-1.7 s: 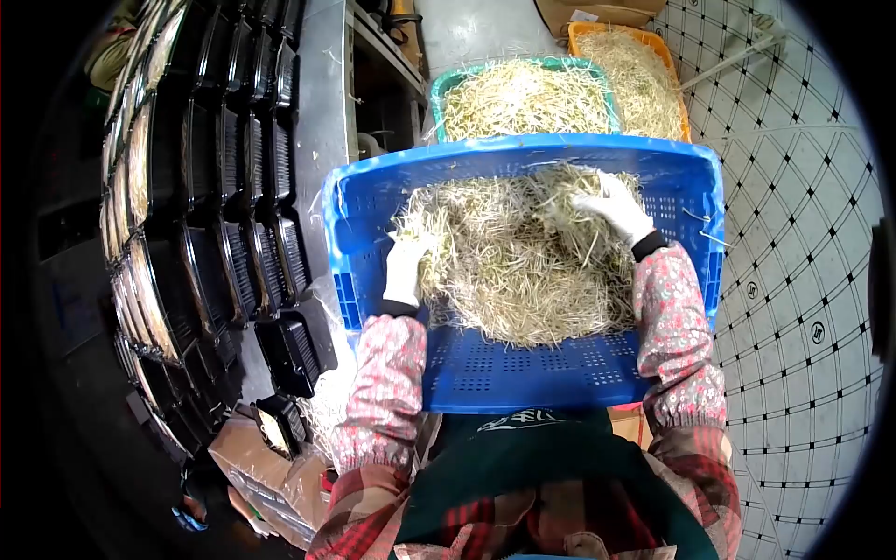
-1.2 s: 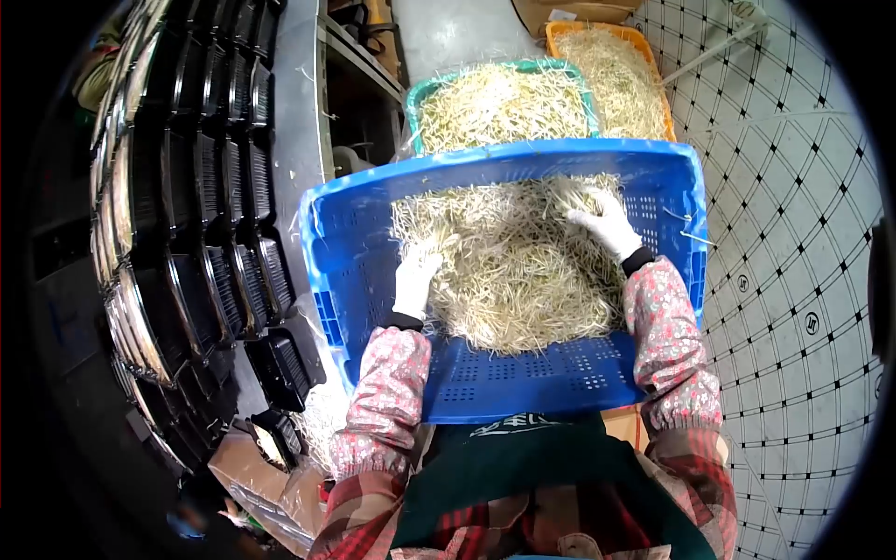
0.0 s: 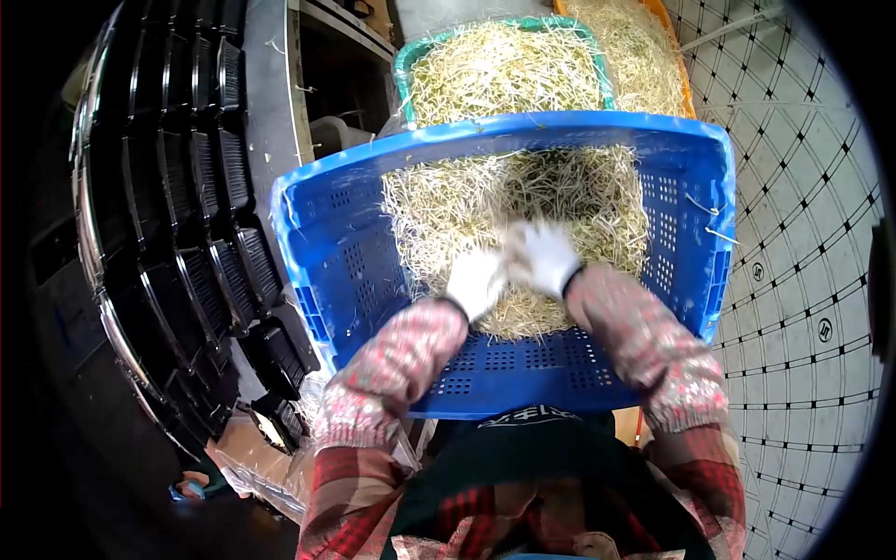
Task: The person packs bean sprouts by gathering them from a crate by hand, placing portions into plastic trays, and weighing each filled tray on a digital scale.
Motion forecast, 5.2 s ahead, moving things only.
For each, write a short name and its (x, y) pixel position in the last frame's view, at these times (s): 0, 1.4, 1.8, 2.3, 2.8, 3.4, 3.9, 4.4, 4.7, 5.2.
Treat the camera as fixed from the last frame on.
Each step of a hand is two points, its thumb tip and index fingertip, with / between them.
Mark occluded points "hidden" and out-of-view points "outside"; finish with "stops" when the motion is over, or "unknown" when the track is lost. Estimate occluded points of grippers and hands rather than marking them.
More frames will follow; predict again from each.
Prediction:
black plastic tray of bean sprouts: (274, 423) (274, 423) (274, 423) (274, 423) (274, 423) (274, 423) (274, 423) (274, 423) (273, 421) (305, 485)
handful of bean sprouts: hidden hidden hidden (528, 265) (525, 260) (505, 248) (514, 265) (433, 354) (394, 388) (281, 471)
left hand: (507, 281)/(504, 255) (473, 287)/(471, 277) (513, 312)/(504, 304) (504, 285)/(501, 247) (491, 307)/(501, 271) (331, 422)/(332, 400) (310, 457)/(310, 454) (299, 457)/(301, 450) (283, 444)/(290, 430) (331, 506)/(332, 504)
right hand: (514, 274)/(513, 236) (548, 272)/(563, 233) (530, 297)/(520, 245) (559, 277)/(543, 246) (544, 258)/(542, 219) (517, 265)/(509, 225) (523, 282)/(513, 257) (459, 364)/(440, 342) (417, 391)/(393, 373) (306, 475)/(279, 458)

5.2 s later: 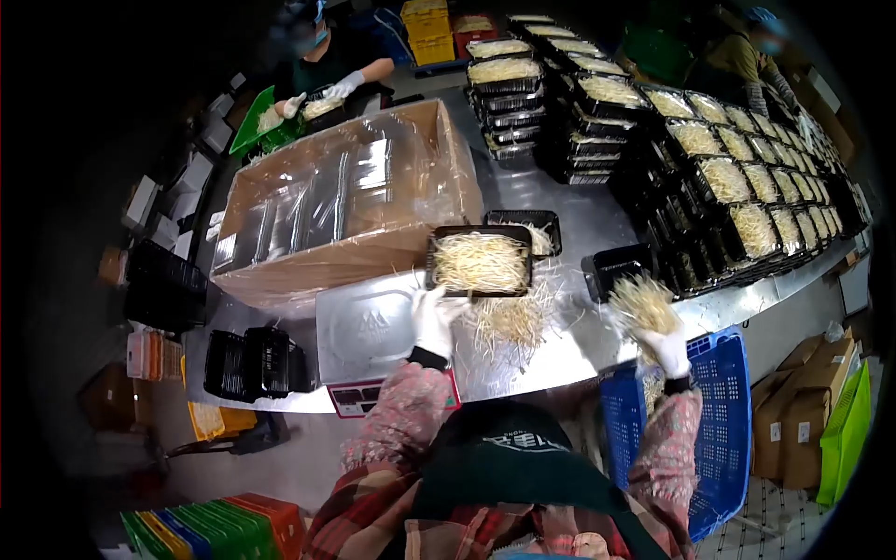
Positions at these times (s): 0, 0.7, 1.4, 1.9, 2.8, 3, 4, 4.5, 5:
black plastic tray of bean sprouts: (479, 262) (377, 321) stops
handful of bean sprouts: (643, 305) (510, 300) (537, 307) (532, 301) (503, 309) (498, 312) hidden hidden hidden
left hand: (436, 291)/(433, 292) (461, 407)/(467, 364) (503, 309)/(501, 298) (502, 342)/(505, 301) (366, 353)/(358, 331) (362, 331)/(356, 306) (374, 324)/(369, 300) (289, 320)/(282, 305) (350, 321)/(341, 292)
right hand: (635, 333)/(642, 302) (536, 335)/(561, 272) (568, 303)/(569, 300) (550, 310)/(552, 268) (517, 310)/(524, 283) (509, 309)/(514, 283) (415, 310)/(417, 306) (506, 294)/(509, 283) (484, 288)/(479, 271)

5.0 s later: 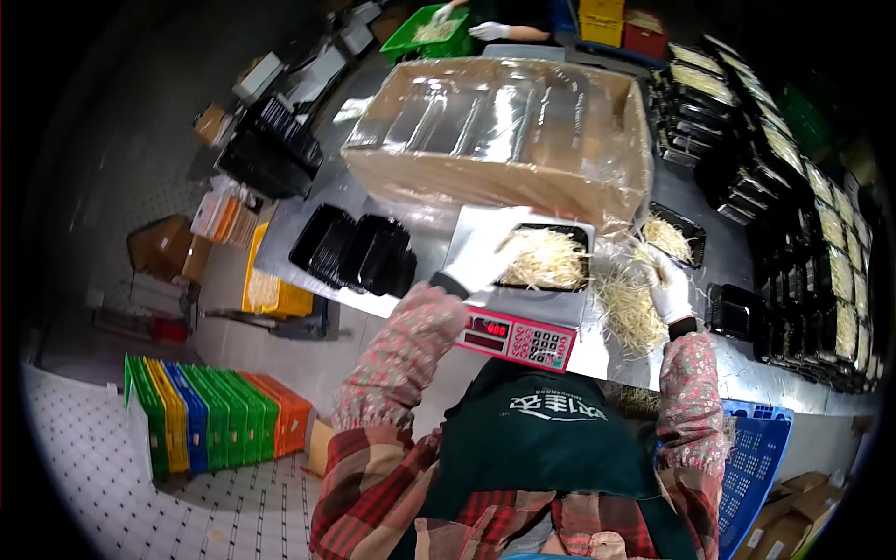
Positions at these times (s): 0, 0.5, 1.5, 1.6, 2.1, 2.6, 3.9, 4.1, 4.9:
black plastic tray of bean sprouts: (540, 258) (540, 258) (540, 254) (542, 254) (550, 256) (502, 268) (550, 246) stops
left hand: (519, 243)/(520, 211) (524, 254)/(522, 229) (561, 265)/(560, 233) (563, 263)/(561, 232) (537, 255)/(529, 219) (517, 280)/(512, 242) (539, 264)/(520, 203) (518, 261)/(508, 217) (518, 245)/(521, 237)
right hand: (645, 268)/(645, 251) (544, 275)/(552, 224) (577, 269)/(584, 261) (583, 262)/(589, 264) (618, 253)/(616, 234) (574, 202)/(576, 185) (570, 151)/(571, 139) (561, 162)/(563, 147) (579, 149)/(582, 148)

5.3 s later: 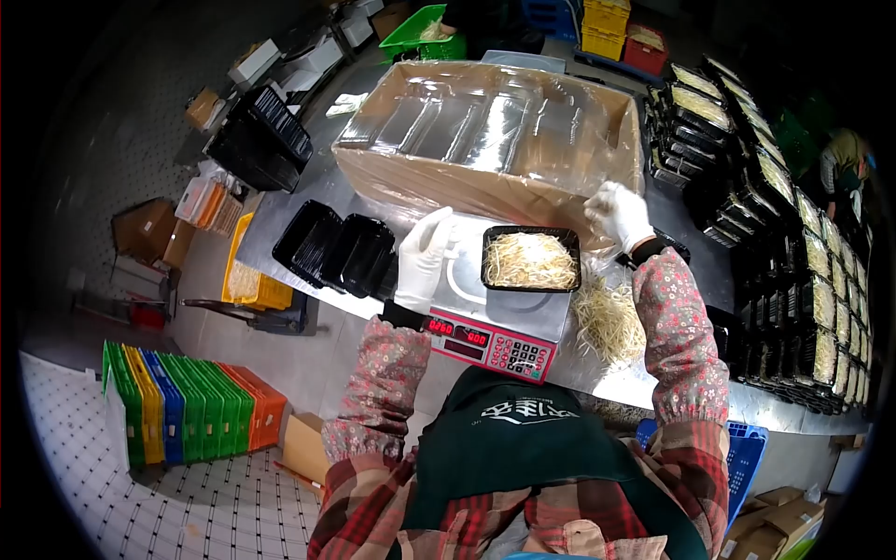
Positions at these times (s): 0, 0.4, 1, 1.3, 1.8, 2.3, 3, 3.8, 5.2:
black plastic tray of bean sprouts: (531, 259) (531, 259) (531, 259) (530, 261) (530, 269) (529, 269) (514, 264) (717, 262) (728, 270)
clear plastic lid: (557, 199) (504, 218) (532, 255) (530, 258) (530, 267) (529, 268) (514, 263) (717, 261) (729, 267)
left hand: (446, 223)/(451, 210) (468, 199)/(466, 177) (495, 233)/(498, 222) (491, 236)/(491, 232) (493, 243)/(493, 239) (481, 293)/(480, 290) (518, 289)/(531, 296) (575, 311)/(577, 316) (685, 492)/(725, 476)
right hand: (591, 202)/(596, 198) (528, 237)/(524, 222) (575, 236)/(580, 230) (568, 238)/(568, 235) (567, 244)/(566, 240) (573, 288)/(581, 290) (487, 245)/(501, 221) (719, 271)/(722, 280) outside

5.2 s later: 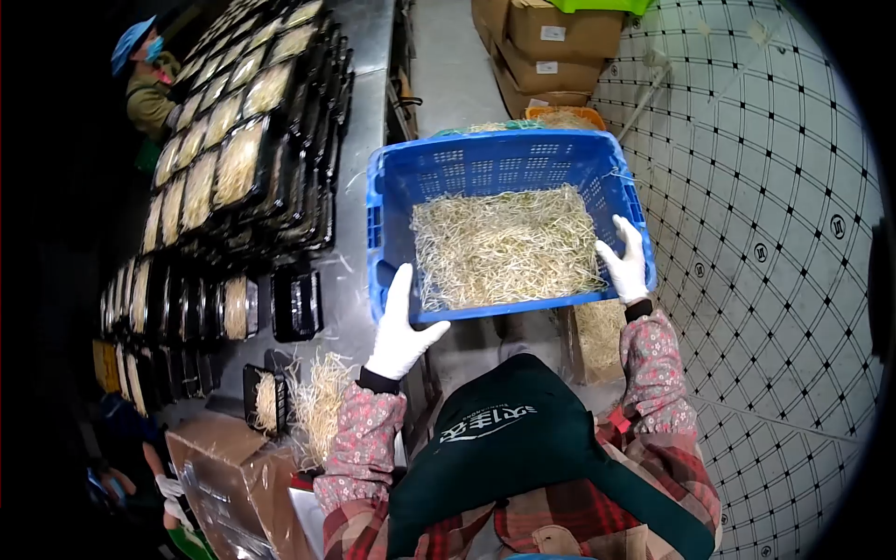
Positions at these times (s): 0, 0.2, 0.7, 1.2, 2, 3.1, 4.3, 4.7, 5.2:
left hand: (444, 325)/(407, 269) (480, 286)/(475, 237) (503, 275)/(508, 270) (499, 272)/(501, 263) (495, 289)/(508, 269) (507, 268)/(483, 262) (459, 235)/(453, 223) (368, 342)/(358, 339) (283, 442)/(287, 443)
right hand: (596, 245)/(614, 219) (573, 242)/(578, 207) (546, 256)/(541, 257) (522, 262)/(515, 259) (537, 279)/(515, 263) (533, 236)/(526, 206) (512, 253)/(507, 212) (503, 240)/(488, 203) (506, 227)/(502, 213)

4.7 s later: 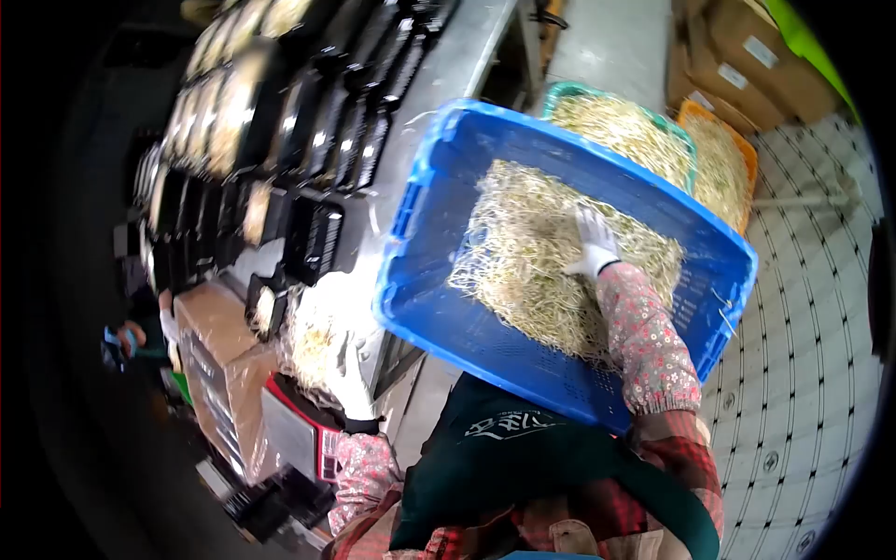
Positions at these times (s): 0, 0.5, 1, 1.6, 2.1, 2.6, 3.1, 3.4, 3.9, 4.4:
black plastic tray of bean sprouts: (266, 308) (266, 308) (258, 331) (260, 451) (262, 432) (256, 446) (261, 432) stops
handful of bean sprouts: hidden (576, 250) (298, 375) (256, 446) (261, 427) hidden hidden hidden hidden hidden
left hand: (352, 346)/(347, 333) (267, 356)/(273, 353) (265, 357)/(258, 349) (284, 468)/(281, 460) (267, 437)/(254, 426) (261, 453)/(247, 452) (262, 445)/(249, 442) (284, 444)/(248, 424) (319, 360)/(306, 350) (321, 383)/(296, 365)
right hand: (569, 267)/(579, 214) (578, 261)/(585, 240) (305, 384)/(292, 365) (266, 448)/(242, 439) (261, 422)/(255, 415) (249, 438)/(244, 434) (243, 432)/(236, 428) (266, 369)/(240, 343) (323, 334)/(315, 323) (301, 340)/(282, 316)

